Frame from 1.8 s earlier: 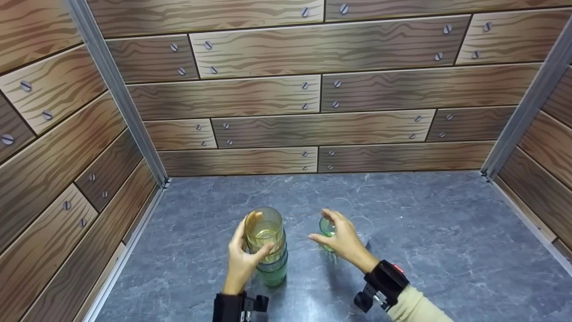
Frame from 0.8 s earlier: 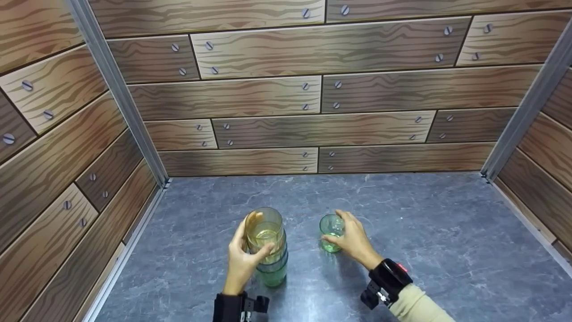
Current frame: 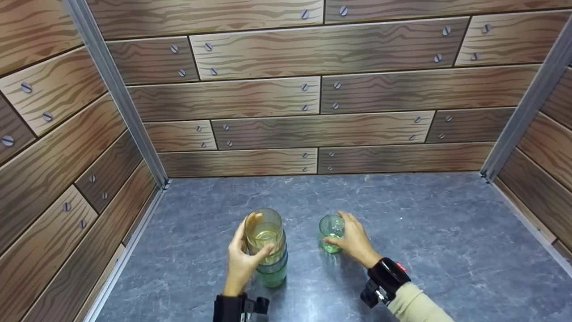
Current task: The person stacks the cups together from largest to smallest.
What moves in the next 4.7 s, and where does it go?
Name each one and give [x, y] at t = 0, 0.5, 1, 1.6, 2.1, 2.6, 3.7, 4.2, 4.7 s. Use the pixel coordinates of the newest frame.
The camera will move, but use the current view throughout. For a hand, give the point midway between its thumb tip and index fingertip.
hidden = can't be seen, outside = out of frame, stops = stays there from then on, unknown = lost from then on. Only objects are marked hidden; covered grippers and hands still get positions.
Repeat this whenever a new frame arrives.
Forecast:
small green translucent cup: [332, 233] [331, 233] [329, 235] [325, 238] [325, 238] [325, 238] [322, 234] [321, 234] [319, 231]
right hand: [338, 228] [339, 229] [338, 231] [333, 233] [334, 234] [334, 234] [329, 231] stops

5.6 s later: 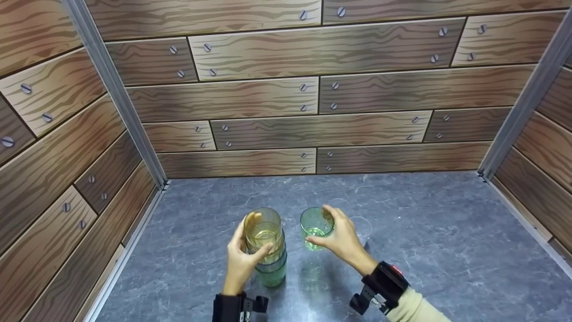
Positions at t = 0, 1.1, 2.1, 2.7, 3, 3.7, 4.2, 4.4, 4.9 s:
small green translucent cup: [316, 227] [312, 222] [308, 215] [306, 212] [306, 211] [301, 207] [302, 204] [300, 201] [295, 200]
right hand: [322, 225] [318, 221] [314, 213] [312, 209] [310, 208] [307, 204] [308, 201] [306, 198] [301, 197]

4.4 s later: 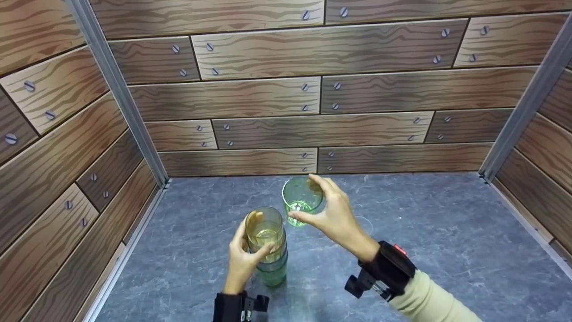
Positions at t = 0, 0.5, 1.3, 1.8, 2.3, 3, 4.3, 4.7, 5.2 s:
small green translucent cup: [301, 200] [296, 200] [293, 197] [285, 198] [279, 199] [271, 202] [265, 216] stops
right hand: [307, 198] [302, 196] [297, 195] [291, 196] [286, 196] [277, 200] [270, 212] [270, 213] [269, 216]

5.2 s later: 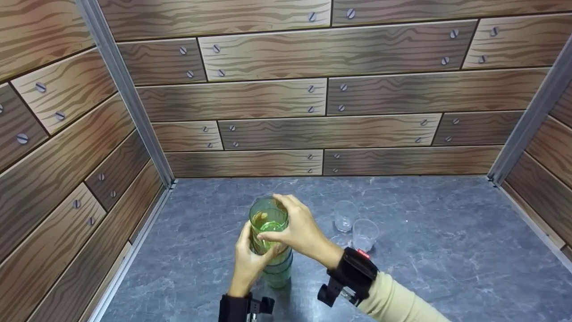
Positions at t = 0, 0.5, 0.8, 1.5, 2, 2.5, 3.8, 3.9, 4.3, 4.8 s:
right hand: [274, 218] [277, 218] [289, 214] [333, 215] [339, 220] [342, 223] [347, 216] stops

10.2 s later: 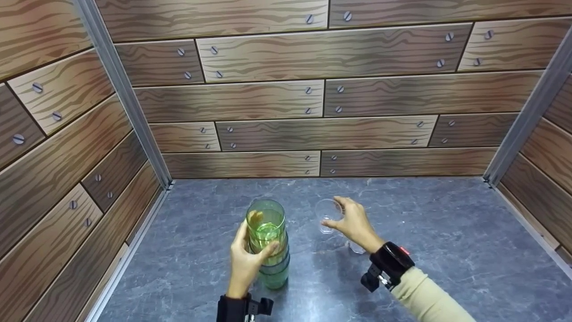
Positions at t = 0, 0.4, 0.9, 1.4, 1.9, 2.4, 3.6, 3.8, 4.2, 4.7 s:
small clear cup: [329, 216] [327, 215] [328, 216] [325, 216] [325, 218] [321, 219] [317, 216] [315, 215] [312, 212] [309, 205]
right hand: [335, 213] [334, 212] [334, 212] [332, 214] [332, 214] [328, 216] [323, 214] [322, 213] [319, 210] [316, 205]

